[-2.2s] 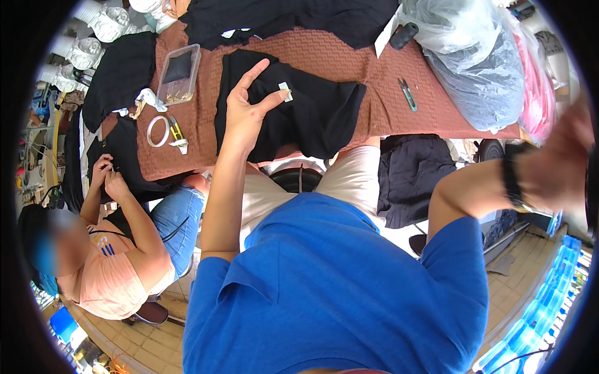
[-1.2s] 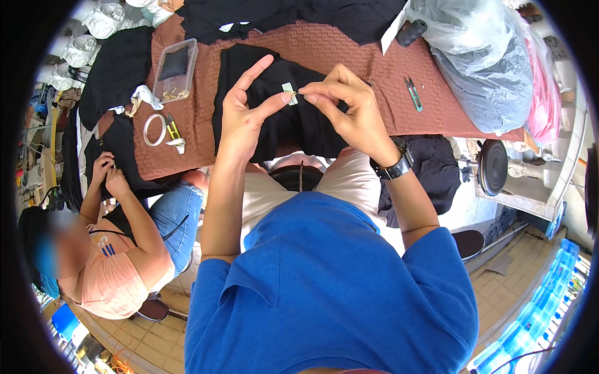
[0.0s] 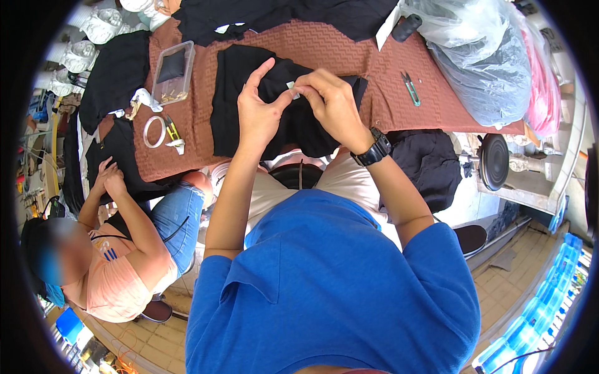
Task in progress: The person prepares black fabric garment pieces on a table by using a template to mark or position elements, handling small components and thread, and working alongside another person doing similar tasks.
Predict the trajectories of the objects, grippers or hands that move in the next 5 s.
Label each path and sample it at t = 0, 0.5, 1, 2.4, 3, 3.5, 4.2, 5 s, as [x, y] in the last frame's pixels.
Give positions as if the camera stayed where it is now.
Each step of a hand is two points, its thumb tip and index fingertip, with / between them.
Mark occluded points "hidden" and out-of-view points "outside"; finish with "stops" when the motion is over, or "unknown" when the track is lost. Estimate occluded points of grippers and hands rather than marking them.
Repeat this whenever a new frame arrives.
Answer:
metal-framed eyeglasses: hidden hidden hidden outside [327, 207] [370, 128] [409, 64] [416, 63]
left hand: [293, 92]/[273, 61] [277, 95]/[262, 65] [268, 88]/[250, 66] [262, 92]/[246, 72] [266, 91]/[250, 73] [264, 95]/[248, 76] [260, 93]/[243, 74] [262, 97]/[243, 66]

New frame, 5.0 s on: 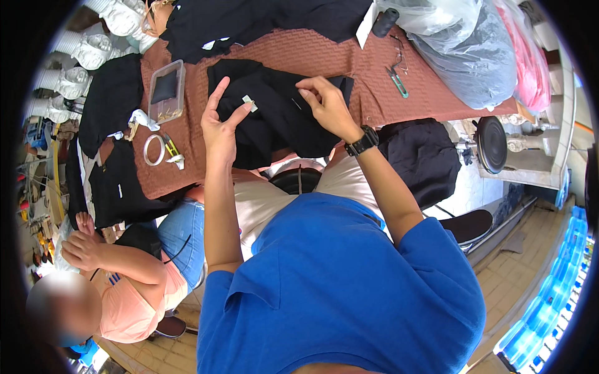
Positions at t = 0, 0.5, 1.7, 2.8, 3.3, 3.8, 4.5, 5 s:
sewing needle with thread: [297, 104] [293, 101] hidden [272, 94] [272, 93] [277, 93] hidden hidden
left hand: [252, 106]/[231, 79] [254, 105]/[230, 77] [235, 92]/[209, 73] [264, 99]/[239, 66] [266, 98]/[241, 67] [268, 99]/[245, 69] [270, 95]/[241, 67] [259, 95]/[232, 69]
right hand: [302, 92]/[299, 86] [296, 106]/[296, 110] [538, 135]/[536, 139] [287, 98]/[277, 88] [285, 96]/[278, 88] [286, 95]/[281, 82] [280, 83]/[279, 80] unknown

